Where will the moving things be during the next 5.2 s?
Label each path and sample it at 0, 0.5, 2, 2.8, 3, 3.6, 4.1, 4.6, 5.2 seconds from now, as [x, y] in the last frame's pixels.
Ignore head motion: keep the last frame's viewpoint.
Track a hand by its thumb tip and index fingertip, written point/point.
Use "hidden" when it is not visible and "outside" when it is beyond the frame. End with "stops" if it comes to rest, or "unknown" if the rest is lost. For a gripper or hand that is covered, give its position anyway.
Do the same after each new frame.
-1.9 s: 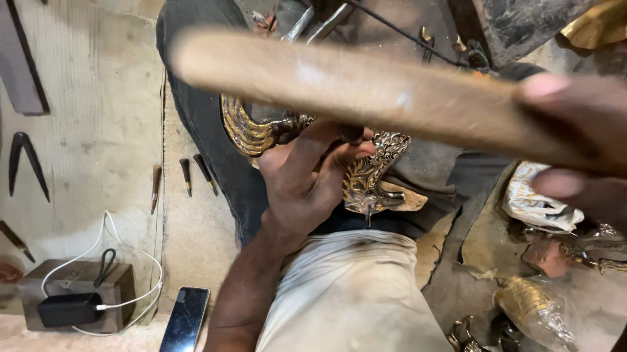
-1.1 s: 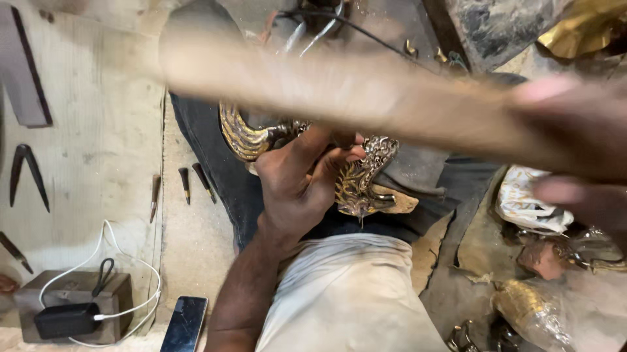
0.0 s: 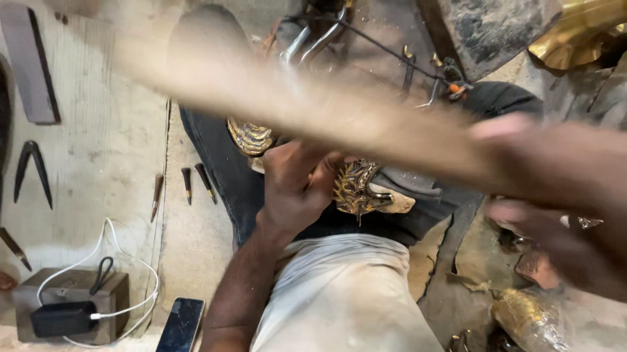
flat wooden mallet stick: [358, 122] [407, 90] [432, 77] [434, 93] [422, 100] [451, 72] [459, 83] [497, 43] [422, 101]
dark metal chisel: [357, 136] [366, 135] [380, 119] [379, 123] [378, 125] [381, 128] [358, 136] [366, 138] [371, 134]
left hand: [336, 148]/[342, 136] [354, 145]/[373, 104] [359, 139]/[377, 102] [346, 144]/[377, 103] [356, 143]/[379, 104] [337, 155]/[379, 107] [364, 156]/[367, 111] [361, 154]/[365, 121] [368, 148]/[371, 107]
right hand: [507, 204]/[541, 129] [520, 183]/[559, 108] [508, 174]/[511, 101] [532, 177]/[542, 111] [521, 196]/[528, 122] [537, 176]/[574, 99] [531, 202]/[595, 128] [533, 171]/[553, 90] [531, 163]/[536, 106]

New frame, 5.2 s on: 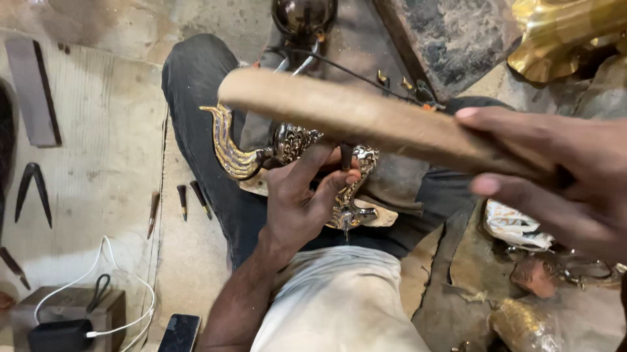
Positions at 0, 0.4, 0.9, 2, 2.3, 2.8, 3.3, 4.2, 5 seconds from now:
flat wooden mallet stick: [392, 125] [458, 63] [485, 62] [383, 123] [378, 116] [387, 139] [402, 122] [402, 115] [398, 119]
dark metal chisel: [346, 156] [349, 148] [350, 146] [350, 148] [347, 154] [347, 162] [356, 159] [360, 152] [357, 152]
left hand: [345, 168]/[344, 132] [341, 169]/[344, 130] [343, 167]/[344, 129] [344, 167]/[345, 128] [338, 163]/[346, 130] [331, 168]/[349, 139] [342, 170]/[355, 138] [346, 164]/[356, 136] [347, 160]/[357, 130]
right hand: [492, 182]/[492, 129] [499, 166]/[489, 107] [510, 169]/[514, 113] [481, 201]/[473, 123] [503, 179]/[518, 120] [490, 195]/[492, 124] [497, 212]/[535, 146] [494, 194]/[491, 124] [505, 192]/[507, 125]

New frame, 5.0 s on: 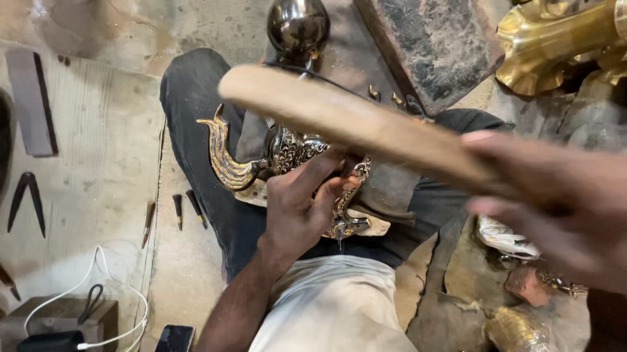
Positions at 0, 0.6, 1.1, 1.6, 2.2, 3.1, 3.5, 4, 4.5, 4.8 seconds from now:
flat wooden mallet stick: [387, 135] [410, 115] [562, 109] [553, 158] [553, 126] [563, 165] [461, 166] [568, 174] [564, 161] [454, 164]
dark metal chisel: [348, 166] [351, 168] [301, 165] [400, 175] [399, 173] [402, 175] [397, 178] [403, 179] [404, 180] [392, 180]
left hand: [338, 174]/[347, 146] [334, 179]/[347, 151] [322, 192]/[299, 144] [382, 188]/[423, 154] [376, 185]/[417, 156] [377, 182]/[422, 156] [372, 183]/[420, 160] [375, 186]/[425, 162] stops
right hand: [489, 206]/[489, 142] [484, 218]/[497, 145] [484, 175]/[492, 143] [445, 187]/[465, 188] [453, 158]/[473, 157] [457, 155]/[479, 150] [443, 162]/[461, 148] [467, 158]/[494, 151] [455, 157]/[478, 154] [459, 162]/[466, 146]

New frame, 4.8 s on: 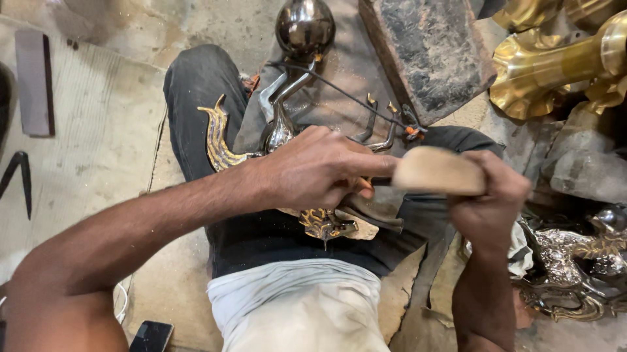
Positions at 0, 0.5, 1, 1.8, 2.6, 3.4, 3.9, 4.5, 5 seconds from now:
flat wooden mallet stick: [443, 173] [455, 171] [580, 184] [538, 144] [544, 203] [533, 109] [447, 113] [498, 116] [461, 128]
dark metal chisel: [380, 181] [384, 173] [396, 172] [399, 163] [339, 125] [364, 155] [366, 154] [375, 158] [378, 159]
left hand: [364, 187]/[415, 165] [369, 177]/[417, 160] [375, 183]/[419, 156] [381, 178]/[424, 143] [338, 154]/[349, 118] [332, 166]/[376, 138] [321, 162]/[375, 139] [352, 158]/[399, 143] [341, 166]/[391, 143]
right hand: [448, 172]/[455, 156] [446, 185]/[465, 171] [462, 169]/[486, 168] [453, 174]/[469, 170] [419, 183]/[436, 183] [470, 208]/[517, 166] [456, 217]/[491, 169] [473, 226]/[515, 186] [450, 216]/[503, 181]

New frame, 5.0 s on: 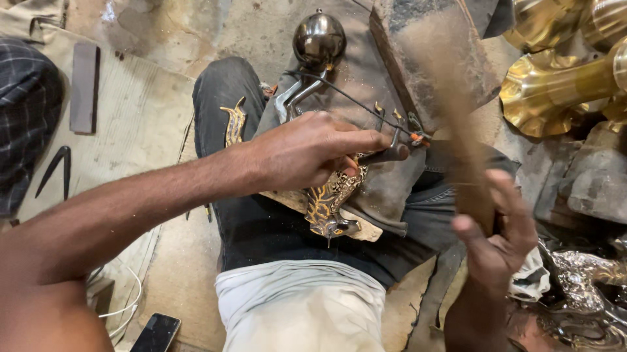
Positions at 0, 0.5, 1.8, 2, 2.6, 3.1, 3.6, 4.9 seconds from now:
flat wooden mallet stick: [458, 132] [463, 141] [513, 124] [548, 106] [530, 118] [538, 113] [472, 157] [434, 129]
dark metal chisel: [377, 157] [379, 157] [382, 148] [381, 150] [381, 150] [382, 149] [384, 150] [387, 149]
left hand: [343, 164]/[389, 142] [340, 162]/[391, 147] [355, 157]/[395, 132] [353, 160]/[391, 134] [353, 155]/[396, 133] [351, 155]/[395, 133] [355, 155]/[397, 135] [358, 157]/[401, 133]
right hand: [448, 219]/[498, 183] [454, 222]/[494, 186] [469, 214]/[507, 171] [481, 205]/[510, 163] [473, 209]/[510, 165] [467, 212]/[507, 169] [460, 216]/[498, 174] [438, 212]/[474, 179]

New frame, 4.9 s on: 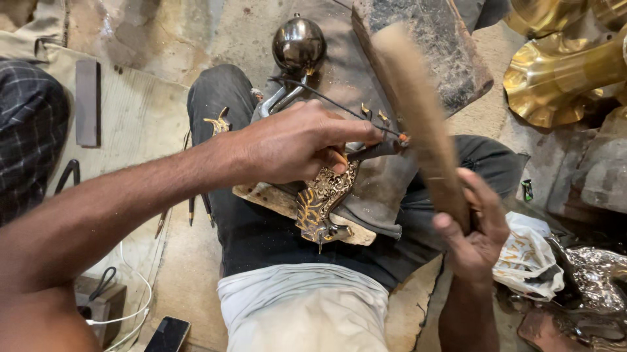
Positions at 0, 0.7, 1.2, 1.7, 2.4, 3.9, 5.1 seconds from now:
flat wooden mallet stick: [424, 127] [440, 133] [461, 116] [489, 119] [446, 140] [438, 185] [478, 175]
dark metal chisel: [370, 152] [362, 135] [372, 146] [369, 147] [371, 146] [374, 153] [376, 154]
left hand: [342, 161]/[383, 135] [346, 147]/[374, 118] [345, 155]/[382, 132] [346, 156]/[377, 135] [346, 158]/[374, 137] [346, 161]/[381, 141] [346, 160]/[389, 140]
right hand: [432, 213]/[468, 177] [432, 218]/[466, 177] [430, 215]/[458, 176] [432, 219]/[464, 182] [428, 228]/[455, 188] [415, 245]/[421, 218] [416, 191]/[427, 189]

